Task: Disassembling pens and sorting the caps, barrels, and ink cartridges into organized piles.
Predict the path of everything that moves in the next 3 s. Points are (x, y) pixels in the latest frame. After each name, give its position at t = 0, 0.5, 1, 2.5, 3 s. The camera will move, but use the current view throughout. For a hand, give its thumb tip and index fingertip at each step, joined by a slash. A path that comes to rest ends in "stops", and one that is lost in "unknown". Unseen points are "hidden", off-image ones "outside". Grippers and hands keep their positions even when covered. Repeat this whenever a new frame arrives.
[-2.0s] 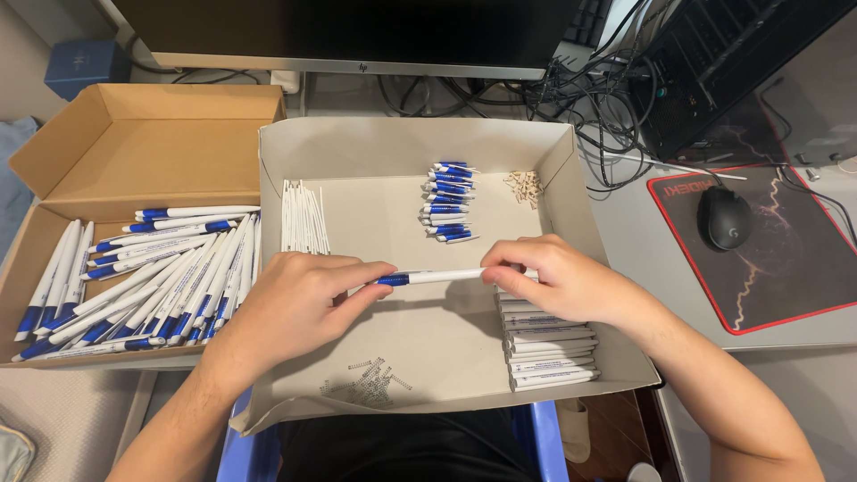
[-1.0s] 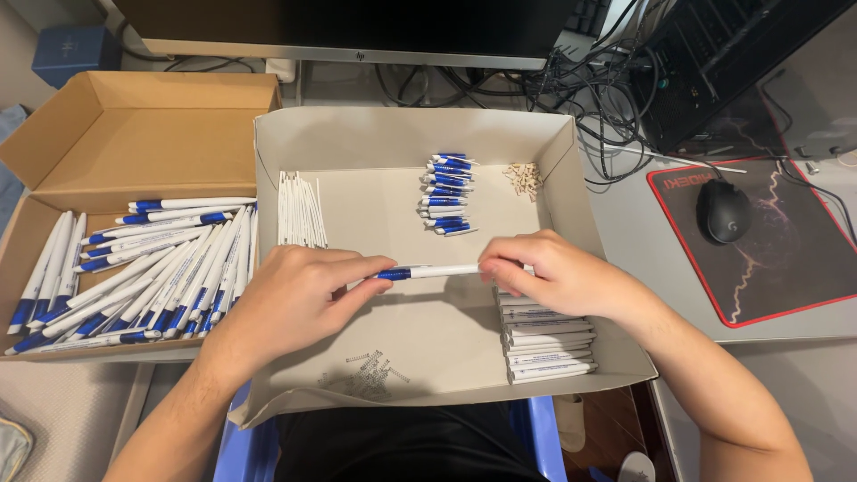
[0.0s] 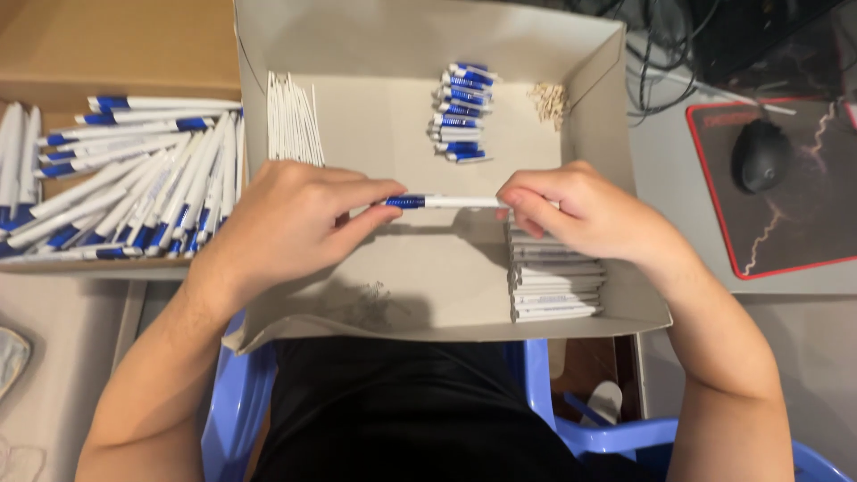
white printed pen barrel: (479, 202) (478, 203) (483, 202) (498, 171) (517, 145)
blue pen cap with white clip: (404, 202) (405, 202) (406, 202) (374, 147) (371, 197)
thin white ink cartridge: hidden hidden hidden (431, 159) (459, 117)
small beige plastic plunger: hidden hidden hidden (410, 155) (439, 108)
left hand: (387, 212)/(405, 195) (391, 209)/(402, 205) (391, 207)/(398, 208) (356, 165)/(357, 144) (358, 189)/(359, 183)
right hand: (508, 192)/(513, 223) (509, 200)/(490, 208) (502, 208)/(498, 205) (519, 181)/(517, 184) (538, 160)/(530, 167)

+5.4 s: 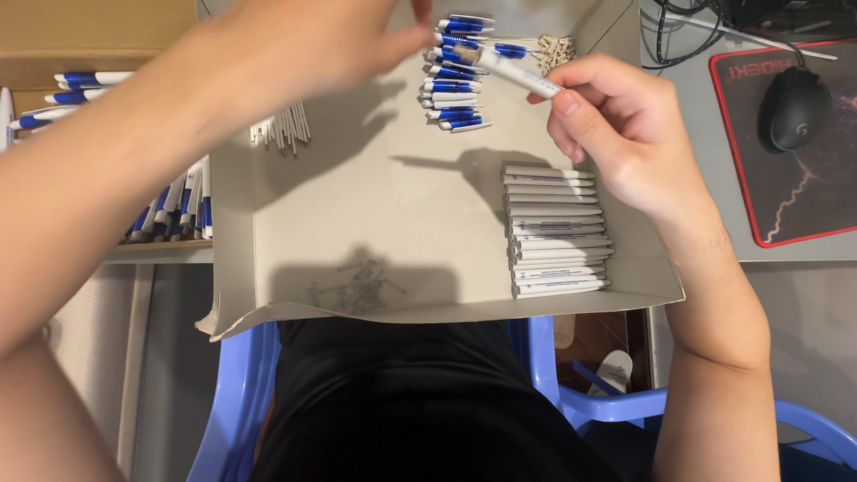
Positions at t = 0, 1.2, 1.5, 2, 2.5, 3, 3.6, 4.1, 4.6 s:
white printed pen barrel: (533, 83) (514, 124) (511, 130) (516, 126) (518, 125) (542, 92) (494, 69) (467, 92) (482, 113)
thin white ink cartridge: hidden (435, 135) (433, 143) (419, 137) (371, 135) (346, 125) (414, 137) (424, 138) (356, 125)
small beige plastic plunger: (465, 54) (409, 116) (423, 134) (388, 130) (290, 126) (260, 119) (342, 124) (400, 136) hidden
left hand: (425, 34)/(417, 32) (411, 129)/(407, 119) (425, 144)/(416, 144) (392, 144)/(381, 142) (297, 144)/(279, 141) (269, 131)/(249, 125) (337, 141)/(332, 134) (381, 144)/(395, 142) (322, 95)/(324, 104)
right hand: (561, 96)/(538, 101) (531, 128)/(520, 121) (527, 134)/(513, 125) (534, 129)/(522, 123) (535, 127)/(526, 117) (568, 89)/(571, 128) (483, 145)/(517, 150) (474, 152)/(518, 153) (503, 161)/(530, 164)

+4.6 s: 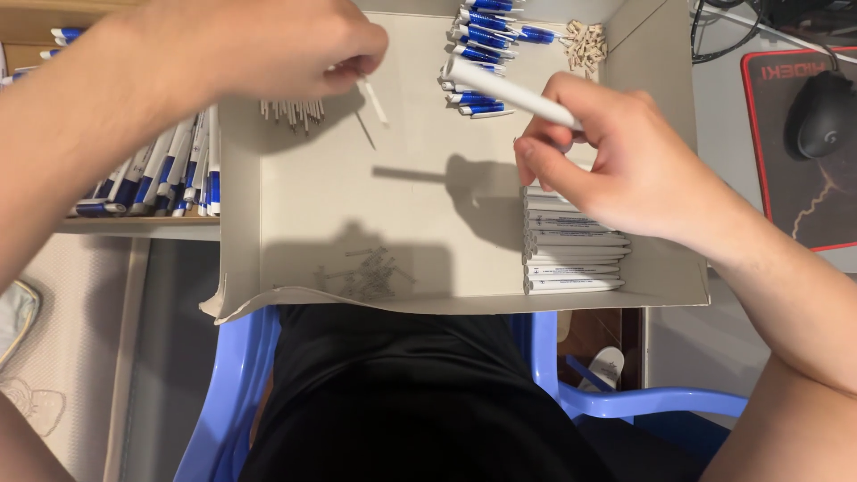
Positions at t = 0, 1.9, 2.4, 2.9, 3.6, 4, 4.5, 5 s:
white printed pen barrel: (516, 94) (565, 206) (559, 226) (559, 227) hidden hidden hidden hidden
thin white ink cartridge: (374, 100) hidden (305, 44) stops
white printed pen barrel: hidden hidden hidden hidden (163, 102) (163, 102) (163, 102) (177, 87)
left hand: (340, 65)/(342, 75) (482, 29)/(500, 35) unknown
right hand: (535, 147)/(567, 152) (589, 215)/(565, 199) (590, 224)/(604, 225) (596, 223)/(604, 229) (546, 218)/(548, 220) (538, 216)/(546, 224) (543, 221)/(542, 224) (542, 224)/(539, 223)

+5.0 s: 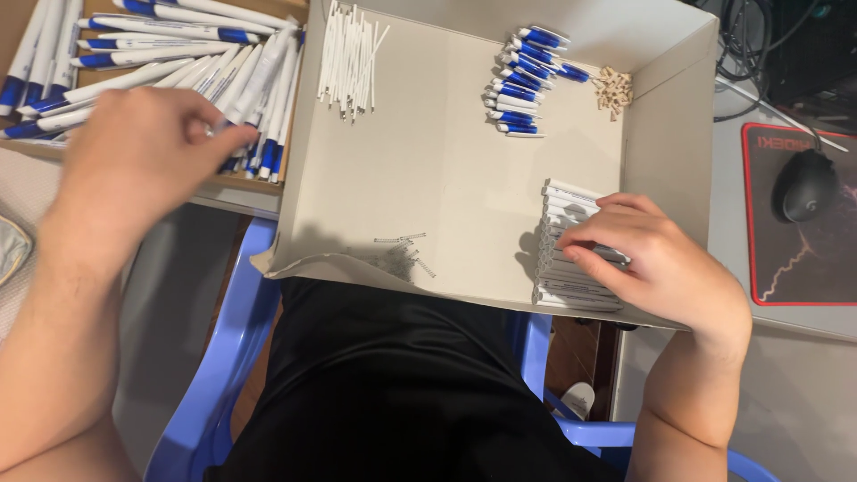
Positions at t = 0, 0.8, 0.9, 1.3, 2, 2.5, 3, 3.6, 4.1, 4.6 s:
white printed pen barrel: (261, 74) (538, 186) (539, 190) (542, 193) (552, 191) (558, 198) (563, 195) (572, 197) (566, 203) (561, 201)
blue pen cap with white clip: (222, 127) (447, 183) (452, 188) (461, 186) (471, 181) (478, 188) (486, 181) (503, 189) (500, 192) (489, 188)
left hand: (254, 132)/(223, 140) (469, 200)/(442, 183) (471, 212)/(450, 184) (464, 201)/(475, 177) (471, 194)/(478, 181) (481, 202)/(485, 190) (478, 188)/(491, 173) (475, 202)/(521, 179) (484, 191)/(486, 180) (482, 188)/(457, 196)
right hand: (569, 252)/(563, 251) (605, 203)/(585, 166) (596, 205)/(576, 202) (593, 202)/(583, 229) (593, 195)/(585, 232) (585, 204)/(581, 227) (594, 195)/(588, 237) (595, 197)/(587, 232) (584, 206)/(586, 236) (578, 206)/(561, 215)

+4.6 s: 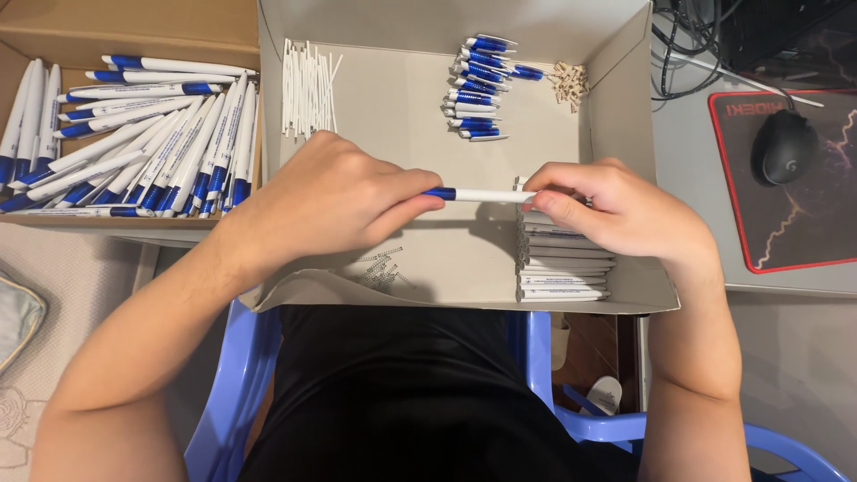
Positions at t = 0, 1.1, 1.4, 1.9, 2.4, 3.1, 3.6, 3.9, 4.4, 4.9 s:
blue pen cap with white clip: (439, 194) (432, 189) (430, 188) (429, 190) (430, 190) (418, 188) stops
left hand: (433, 195)/(415, 206) (424, 189)/(409, 200) (423, 189)/(410, 198) (422, 191)/(411, 198) (422, 191)/(411, 199) (409, 192)/(416, 199) stops
right hand: (537, 199)/(525, 210) (549, 192)/(542, 216) (545, 199)/(542, 202) (541, 204)/(540, 211) (545, 197)/(541, 214) (545, 201)/(534, 230) (547, 193)/(547, 219) (541, 206)/(544, 203) (538, 213)/(541, 212) (541, 208)/(545, 215)

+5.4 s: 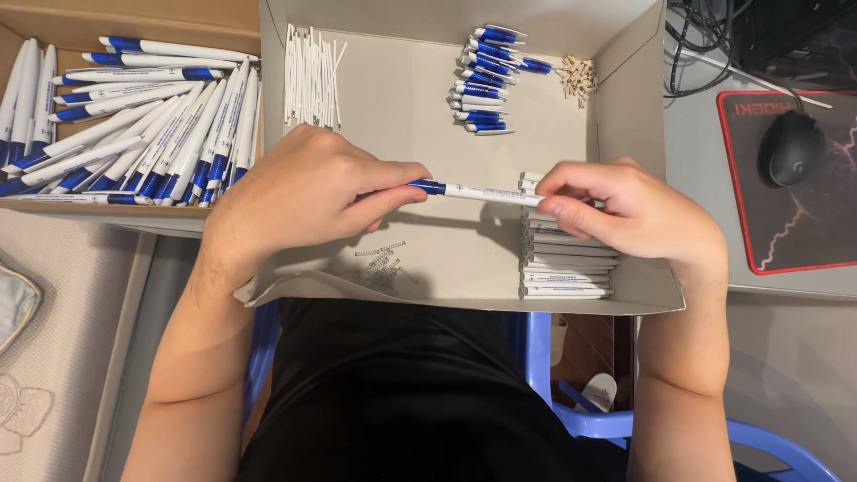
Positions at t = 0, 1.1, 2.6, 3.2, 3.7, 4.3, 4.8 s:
white printed pen barrel: (502, 195) (506, 202) (518, 193) (521, 194) (522, 191) stops
blue pen cap with white clip: (427, 187) (431, 192) (406, 145) (410, 138) (250, 113) (185, 62) hidden
thin white ink cartridge: hidden hidden (453, 190) (449, 188) (399, 177) (354, 126) (339, 105)
left hand: (414, 187)/(415, 202) (418, 192)/(420, 205) (422, 194)/(403, 167) (423, 185)/(405, 160) (324, 166)/(251, 150) (274, 108)/(200, 101) (329, 40)/(324, 44)
right hand: (547, 206)/(544, 213) (543, 216)/(542, 208) (553, 202)/(549, 198) (556, 203)/(552, 200) (558, 199)/(556, 197) stops

